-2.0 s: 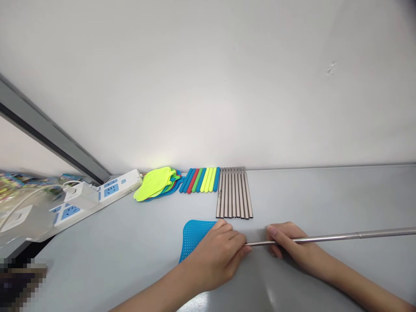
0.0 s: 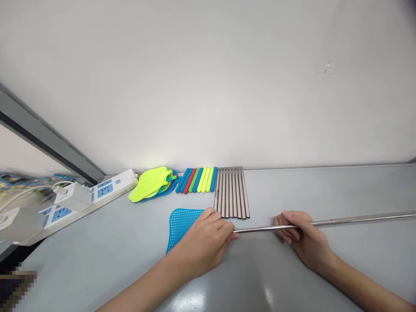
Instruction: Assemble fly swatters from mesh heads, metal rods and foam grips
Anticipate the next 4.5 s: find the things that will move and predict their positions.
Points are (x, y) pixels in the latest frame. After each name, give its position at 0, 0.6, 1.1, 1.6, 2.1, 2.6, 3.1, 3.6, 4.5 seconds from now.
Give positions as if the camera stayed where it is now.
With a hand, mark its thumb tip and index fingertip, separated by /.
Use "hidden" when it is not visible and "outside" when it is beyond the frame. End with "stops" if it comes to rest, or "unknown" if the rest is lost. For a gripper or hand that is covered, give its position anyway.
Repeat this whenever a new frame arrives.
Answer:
left hand: (235, 235)/(227, 245) (224, 228)/(216, 239) (226, 230)/(218, 242) (227, 229)/(220, 242) (229, 229)/(226, 241) (234, 233)/(231, 245) (235, 236)/(228, 244) (229, 232)/(223, 241) (229, 232)/(223, 243)
right hand: (284, 213)/(302, 239) (274, 214)/(286, 246) (275, 214)/(286, 246) (277, 211)/(286, 248) (278, 211)/(287, 254) (276, 213)/(282, 256) (278, 222)/(295, 246) (278, 212)/(292, 239) (277, 211)/(289, 240)

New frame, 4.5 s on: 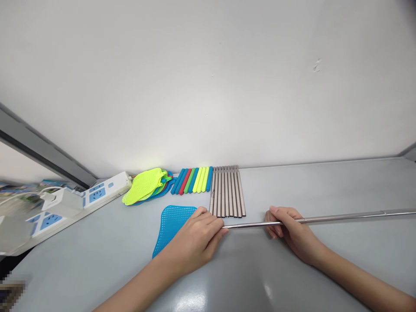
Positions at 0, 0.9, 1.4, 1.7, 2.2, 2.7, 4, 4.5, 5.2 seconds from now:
blue fly swatter with telescopic metal rod: (300, 221) (300, 221) (301, 223) (302, 225) (305, 230) (304, 234) (291, 226) (295, 228) (295, 228)
left hand: (225, 231)/(219, 242) (224, 231)/(220, 242) (224, 236)/(224, 245) (226, 237)/(227, 247) (230, 240)/(233, 249) (234, 240)/(229, 249) (193, 189)/(195, 178) (208, 208)/(208, 198) (209, 214)/(211, 207)
right hand: (271, 208)/(284, 236) (270, 209)/(284, 245) (272, 209)/(279, 251) (272, 211)/(276, 255) (271, 215)/(266, 259) (262, 220)/(262, 255) (267, 212)/(267, 246) (269, 212)/(262, 240) (270, 212)/(265, 245)

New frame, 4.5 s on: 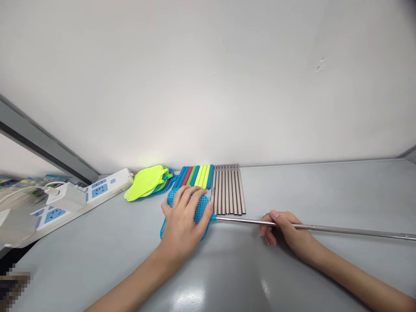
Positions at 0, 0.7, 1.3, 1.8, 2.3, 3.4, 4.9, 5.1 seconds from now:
blue fly swatter with telescopic metal rod: (294, 226) (295, 226) (300, 226) (305, 227) (308, 227) (312, 232) (345, 240) (345, 237)
left hand: (208, 205)/(209, 195) (209, 211)/(211, 204) (218, 218)/(219, 213) (223, 222)/(223, 213) (226, 225)/(226, 215) (240, 237)/(242, 227) (250, 236)/(244, 227) (250, 238)/(243, 227)
right hand: (269, 211)/(261, 237) (270, 210)/(264, 243) (270, 211)/(263, 246) (269, 212)/(264, 247) (269, 214)/(265, 249) (267, 215)/(262, 250) (260, 223)/(268, 247) (265, 221)/(274, 244)

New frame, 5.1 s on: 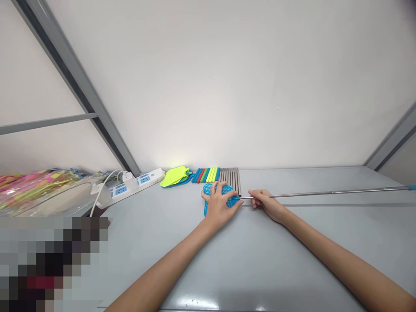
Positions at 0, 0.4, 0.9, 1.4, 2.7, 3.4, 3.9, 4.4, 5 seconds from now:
blue fly swatter with telescopic metal rod: (291, 195) (284, 191) (278, 189) (275, 188) (272, 190) (272, 193) (273, 195) (274, 195) (276, 196)
left hand: (241, 201)/(237, 198) (235, 199)/(233, 197) (233, 198)/(231, 196) (231, 198)/(232, 200) (224, 202)/(222, 212) (226, 203)/(224, 213) (224, 208)/(227, 215) (225, 209)/(228, 215) (226, 211)/(231, 217)
right hand: (250, 191)/(256, 205) (259, 184)/(261, 196) (277, 179)/(278, 186) (285, 178)/(283, 186) (274, 185)/(278, 197) (273, 186)/(275, 201) (270, 188)/(272, 204) (268, 189)/(271, 206) (266, 192)/(270, 209)

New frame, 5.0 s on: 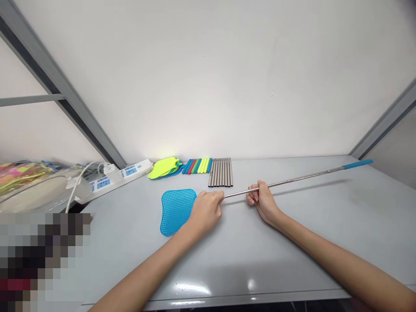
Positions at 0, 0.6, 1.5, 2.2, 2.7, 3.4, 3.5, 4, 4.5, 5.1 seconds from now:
blue fly swatter with telescopic metal rod: (266, 186) (269, 187) (262, 186) (252, 186) (251, 187) (247, 190) (248, 190) (248, 193) (250, 195) (251, 198)
left hand: (216, 202)/(221, 208) (218, 202)/(222, 208) (224, 196)/(229, 187) (235, 209)/(245, 199) (233, 202)/(233, 190) (231, 196)/(236, 191) (231, 196)/(236, 191) (228, 195)/(227, 207) (230, 196)/(230, 207) (227, 193)/(234, 210)
right hand: (257, 182)/(260, 199) (255, 183)/(258, 201) (247, 181)/(248, 199) (248, 181)/(249, 196) (246, 181)/(246, 198) (244, 183)/(242, 202) (244, 183)/(242, 203) (241, 185)/(240, 205) (237, 192)/(239, 207) (240, 190)/(238, 211)

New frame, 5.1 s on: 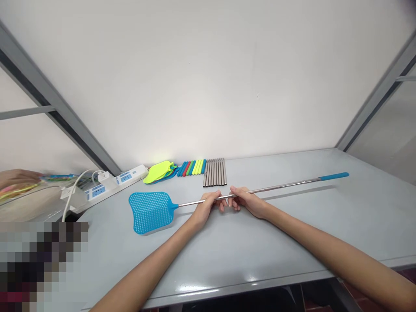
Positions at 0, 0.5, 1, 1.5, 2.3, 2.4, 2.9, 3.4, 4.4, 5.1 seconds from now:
blue fly swatter with telescopic metal rod: (242, 194) (242, 206) (246, 205) (242, 196) (248, 194) (247, 196) (252, 204) (252, 208) (255, 203) (257, 199)
left hand: (220, 192)/(227, 207) (225, 203)/(217, 226) (227, 203)/(218, 229) (212, 186)/(220, 206) (217, 195)/(223, 217) (218, 197)/(223, 221) (223, 202)/(226, 229) (226, 208)/(227, 232) (212, 191)/(222, 212) (190, 188)/(203, 199)
right hand: (231, 188)/(231, 208) (229, 201)/(236, 236) (229, 199)/(239, 238) (231, 192)/(232, 211) (236, 190)/(232, 210) (237, 192)/(234, 219) (235, 199)/(236, 233) (233, 205)/(239, 247) (230, 199)/(230, 229) (233, 197)/(231, 223)

